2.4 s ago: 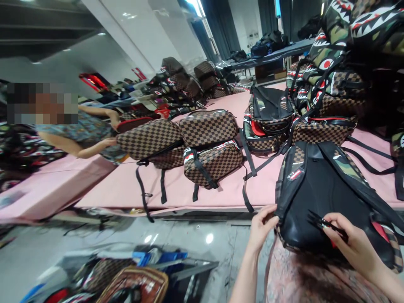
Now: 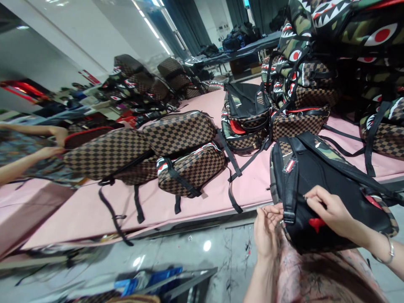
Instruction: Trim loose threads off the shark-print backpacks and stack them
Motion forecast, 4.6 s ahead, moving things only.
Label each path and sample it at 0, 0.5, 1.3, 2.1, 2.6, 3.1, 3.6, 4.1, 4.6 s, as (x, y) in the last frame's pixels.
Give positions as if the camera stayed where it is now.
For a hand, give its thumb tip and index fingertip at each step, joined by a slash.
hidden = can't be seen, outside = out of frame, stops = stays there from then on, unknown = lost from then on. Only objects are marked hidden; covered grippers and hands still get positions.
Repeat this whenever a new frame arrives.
black thread snips with red end: (311, 200) (285, 176) (286, 197) (283, 186) (281, 180) (284, 186) (308, 233) (306, 235) (319, 217)
left hand: (263, 206)/(277, 213) (285, 207)/(273, 198) (274, 206)/(275, 205) (275, 206)/(276, 206) (273, 237)/(271, 222) (231, 249)/(225, 229) (278, 238)/(270, 209) (284, 236)/(277, 209) (282, 223)/(288, 226)
right hand: (307, 200)/(304, 201) (280, 180)/(283, 183) (288, 199)/(283, 196) (278, 191)/(278, 189) (272, 184)/(282, 188) (277, 189)/(280, 188) (307, 237)/(300, 231) (304, 236)/(299, 235) (317, 220)/(313, 213)

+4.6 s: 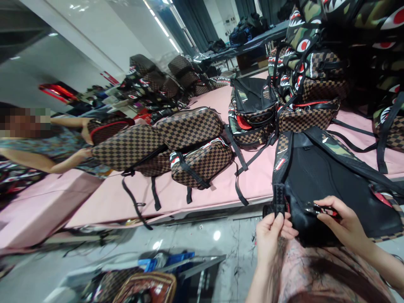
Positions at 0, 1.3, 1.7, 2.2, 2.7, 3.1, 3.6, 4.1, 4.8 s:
black thread snips with red end: (322, 210) (323, 201) (306, 199) (293, 196) (291, 197) (290, 197) (291, 197) (289, 199) (293, 190)
right hand: (320, 214)/(316, 207) (318, 198)/(315, 196) (295, 196)/(303, 206) (286, 199)/(281, 194) (282, 203)/(284, 199) (281, 205)/(284, 200) (283, 206)/(284, 201) (283, 206)/(280, 197) (284, 199)/(286, 197)

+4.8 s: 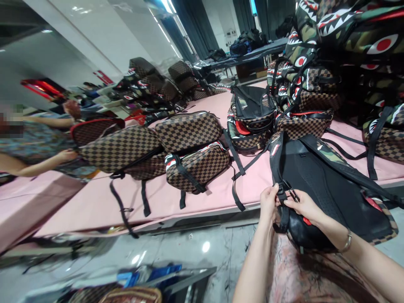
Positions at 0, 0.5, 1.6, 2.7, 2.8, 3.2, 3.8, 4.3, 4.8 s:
black thread snips with red end: (292, 193) (294, 190) (297, 200) (308, 212) (307, 211) (308, 206) (295, 188) (293, 188) (294, 192)
left hand: (279, 184)/(279, 195) (282, 202)/(285, 197) (278, 198)/(276, 210) (289, 202)/(288, 202) (289, 202)/(288, 202) (289, 201)/(288, 202) (286, 201)/(289, 196) (283, 199)/(284, 202) (284, 196)/(281, 203)
right hand: (284, 202)/(285, 200) (286, 197)/(287, 196) (289, 207)/(287, 204) (300, 211)/(300, 211) (298, 210)/(300, 211) (300, 203)/(299, 206) (289, 186)/(293, 196) (287, 187)/(290, 197) (287, 191)/(293, 202)

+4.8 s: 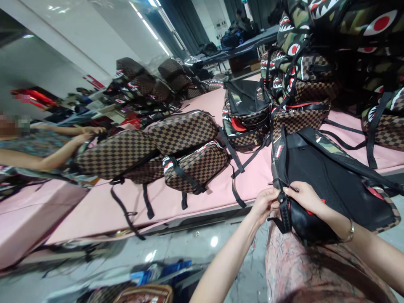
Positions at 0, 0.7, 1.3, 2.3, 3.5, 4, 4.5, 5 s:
shark-print backpack with black back panel: (321, 184) (320, 183) (320, 183) (320, 184) (321, 184) (316, 189) (289, 189) (293, 188)
black thread snips with red end: (292, 188) (304, 206) (301, 205) (295, 203) (297, 212) (383, 196) (364, 210) (374, 217)
left hand: (282, 192)/(279, 199) (283, 191)/(279, 199) (283, 193)/(281, 200) (283, 195)/(281, 199) (280, 206)/(278, 206) unknown
right hand: (285, 187)/(292, 197) (302, 207)/(299, 201) (299, 207)/(297, 200) (291, 202)/(292, 208) (293, 213)/(291, 213) (373, 194)/(374, 190) (350, 211)/(349, 216) (363, 222)/(357, 221)

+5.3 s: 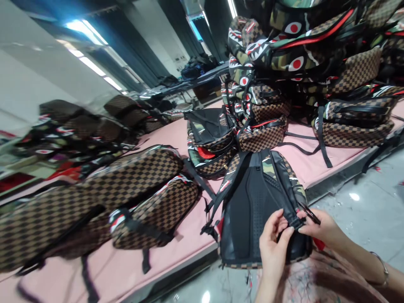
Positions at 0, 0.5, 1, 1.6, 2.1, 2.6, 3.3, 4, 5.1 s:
black thread snips with red end: (311, 215) (293, 221) (292, 212) (292, 209) (297, 222) (283, 236) (290, 206) (289, 211) (291, 210)
left hand: (290, 228)/(282, 212) (270, 220)/(272, 222) (270, 219)/(273, 221) (272, 218)/(272, 223) (257, 207)/(266, 216) (268, 209)/(265, 217) (270, 211)/(266, 220) (273, 211)/(270, 219) (272, 210)/(269, 218)
right hand: (298, 229)/(296, 220) (288, 230)/(285, 223) (293, 217)/(290, 214) (289, 216)/(291, 215) (289, 233)/(285, 222) (290, 235)/(285, 232) (295, 206)/(290, 205) (292, 211)/(288, 210) (292, 209)/(289, 209)

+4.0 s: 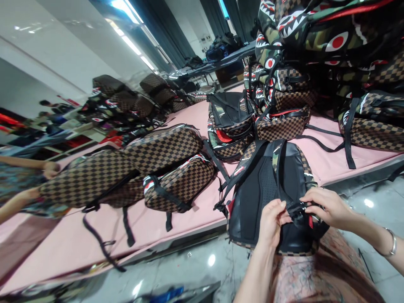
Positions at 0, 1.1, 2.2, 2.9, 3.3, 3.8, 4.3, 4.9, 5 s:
black thread snips with red end: (304, 206) (307, 206) (297, 213) (296, 224) (299, 222) (312, 216) (312, 212) (308, 214) (309, 214)
left hand: (288, 203)/(283, 210) (288, 201)/(283, 209) (273, 204)/(270, 201) (285, 221)/(281, 215) (286, 222)/(281, 220) (284, 216)/(281, 220) (285, 216)/(283, 221) stops
right hand: (308, 207)/(303, 205) (308, 205)/(304, 204) (286, 215)/(290, 218) (292, 223)/(287, 224) (290, 223)/(289, 224) (310, 220)/(306, 218) (310, 217)/(309, 217) (305, 219)/(307, 218) (305, 218)/(306, 217)

